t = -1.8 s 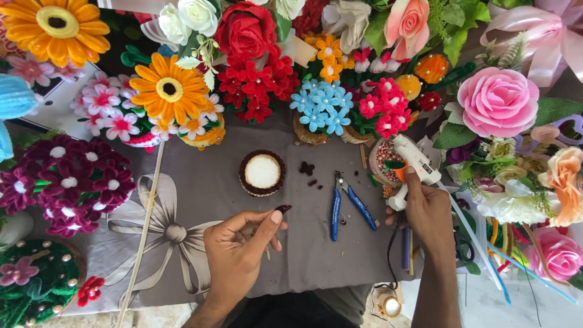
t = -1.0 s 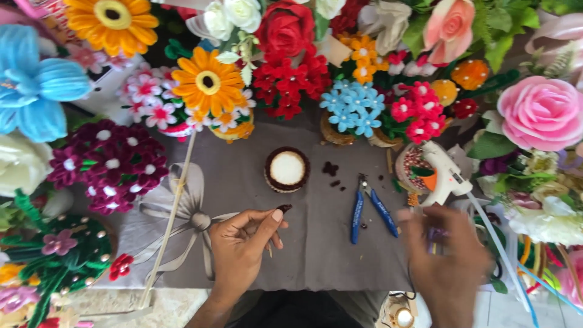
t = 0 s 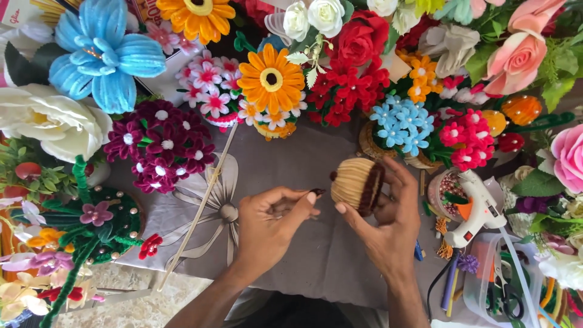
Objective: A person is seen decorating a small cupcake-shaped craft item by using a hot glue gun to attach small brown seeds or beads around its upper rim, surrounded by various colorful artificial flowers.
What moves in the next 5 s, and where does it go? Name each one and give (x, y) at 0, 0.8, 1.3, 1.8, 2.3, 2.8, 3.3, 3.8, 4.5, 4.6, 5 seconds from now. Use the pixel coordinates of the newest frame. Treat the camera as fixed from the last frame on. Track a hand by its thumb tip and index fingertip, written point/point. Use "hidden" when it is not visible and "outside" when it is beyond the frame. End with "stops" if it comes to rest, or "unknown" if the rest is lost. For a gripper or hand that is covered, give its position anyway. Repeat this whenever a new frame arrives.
tan cupcake-shaped craft pot with dark brown rim: (357, 186) (364, 175) (360, 176) (357, 176) (358, 175) stops
small dark brown pipe-cleaner piece: (318, 192) (327, 169) (330, 170) (329, 171) (331, 171) stops
left hand: (314, 197)/(317, 201) (323, 173)/(325, 179) (328, 173)/(329, 178) (329, 174)/(331, 177) (331, 175)/(333, 176) (328, 167)/(330, 180) (330, 170)/(338, 175) (329, 168)/(341, 168) (332, 176)/(341, 171) stops
right hand: (340, 204)/(384, 159) (347, 191)/(390, 156) (344, 192)/(386, 161) (340, 191)/(382, 160) (341, 191)/(382, 159) (341, 192)/(382, 160) (342, 190)/(385, 159) (345, 190)/(386, 160) (348, 193)/(390, 159) (348, 191)/(390, 158) (342, 188)/(388, 155)

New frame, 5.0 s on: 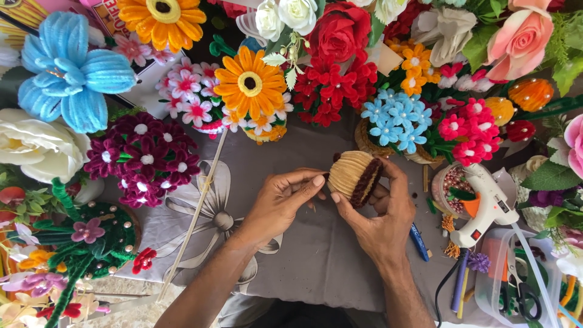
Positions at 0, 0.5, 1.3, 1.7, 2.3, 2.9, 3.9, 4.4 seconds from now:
left hand: (322, 180)/(333, 178) (315, 168)/(332, 172) (318, 172)/(319, 159) (313, 169)/(307, 168) (322, 172)/(322, 160) (323, 174)/(324, 163) stops

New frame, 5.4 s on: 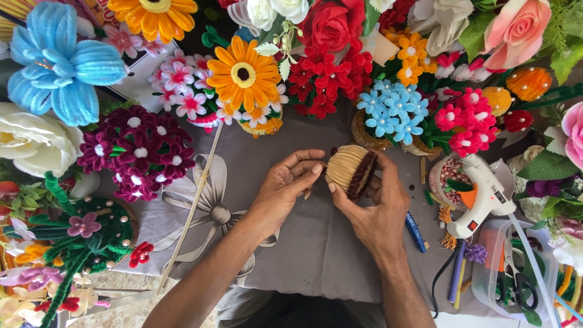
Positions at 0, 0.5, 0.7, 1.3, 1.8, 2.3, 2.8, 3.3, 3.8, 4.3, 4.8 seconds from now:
tan cupcake-shaped craft pot with dark brown rim: (351, 171) (351, 171) (351, 171) (351, 172) (351, 172) (351, 173) (351, 175) (373, 178) (355, 185) (322, 170) (318, 158)
small dark brown pipe-cleaner piece: (324, 169) (324, 169) (324, 169) (324, 170) (324, 170) (322, 173) (322, 174) (358, 184) (334, 185) hidden hidden
left hand: (322, 168)/(324, 155) (321, 169)/(323, 155) (321, 170)/(323, 155) (322, 170)/(323, 155) (322, 171)/(323, 155) (315, 160)/(323, 152) (317, 161)/(322, 153) (319, 165)/(313, 161) (313, 159)/(330, 166) (314, 169)/(319, 146) (317, 167)/(310, 129)
right hand: (333, 184)/(372, 151) (333, 183)/(372, 149) (333, 185)/(372, 151) (332, 185)/(371, 150) (329, 185)/(369, 150) (335, 187)/(373, 153) (336, 189)/(374, 154) (376, 195)/(377, 161) (354, 206)/(360, 146) (354, 185)/(363, 154) (340, 188)/(345, 177)

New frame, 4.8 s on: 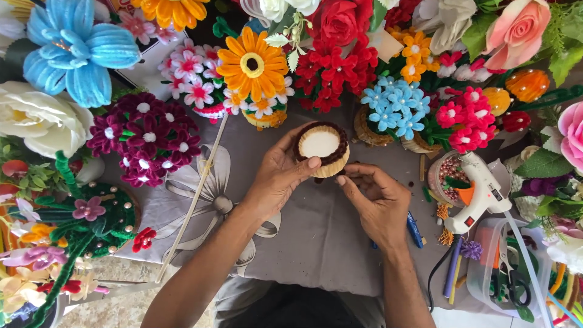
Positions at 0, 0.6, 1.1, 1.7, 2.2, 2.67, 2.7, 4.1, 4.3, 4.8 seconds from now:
tan cupcake-shaped craft pot with dark brown rim: (322, 149) (314, 161) (310, 159) (312, 161) (312, 160) (311, 160) (311, 160) (320, 170) stops
left hand: (321, 158)/(314, 122) (327, 171)/(321, 140) (326, 160)/(317, 140) (329, 164)/(320, 144) (329, 165)/(320, 145) (324, 161)/(318, 147) (322, 159)/(317, 147) (339, 171)/(328, 147) stops

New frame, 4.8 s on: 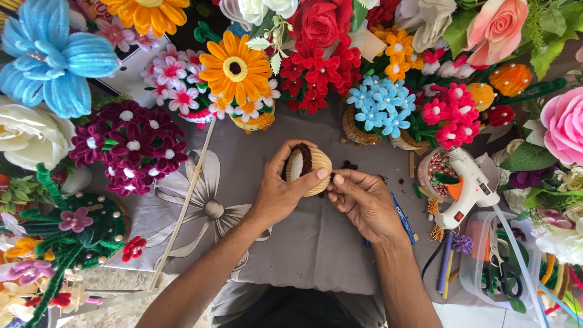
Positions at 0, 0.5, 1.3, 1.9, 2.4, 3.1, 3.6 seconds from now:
tan cupcake-shaped craft pot with dark brown rim: (308, 170) (308, 170) (274, 185) (299, 186) (301, 185) stops
white hot glue gun: (472, 185) (472, 185) (472, 185) (477, 185) (478, 188) (494, 219) (494, 225)
left hand: (328, 171)/(316, 148) (328, 171)/(316, 147) (296, 201)/(286, 159) (316, 208)/(311, 165) (321, 211)/(310, 159) (357, 205)/(349, 203) (397, 224)/(392, 219)
right hand: (336, 177)/(327, 175) (339, 174)/(328, 174) (417, 277)/(416, 290) (471, 208)/(446, 230) (469, 207)/(446, 208) (479, 243)/(460, 243) (488, 248)/(466, 258)

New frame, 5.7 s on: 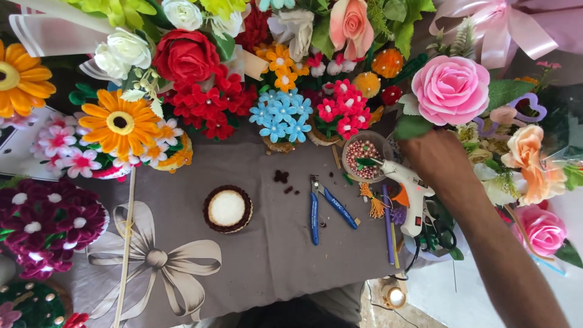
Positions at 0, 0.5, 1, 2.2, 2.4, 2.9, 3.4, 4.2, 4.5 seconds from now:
white hot glue gun: (412, 189) (412, 189) (412, 189) (418, 227) stops
right hand: (408, 151)/(408, 154) (411, 136)/(413, 149) (400, 185)/(431, 191) (409, 255)/(433, 271) (409, 256)/(433, 268) (408, 253)/(431, 265) (407, 256)/(430, 267) (412, 254)/(434, 269) (412, 256)/(434, 269)

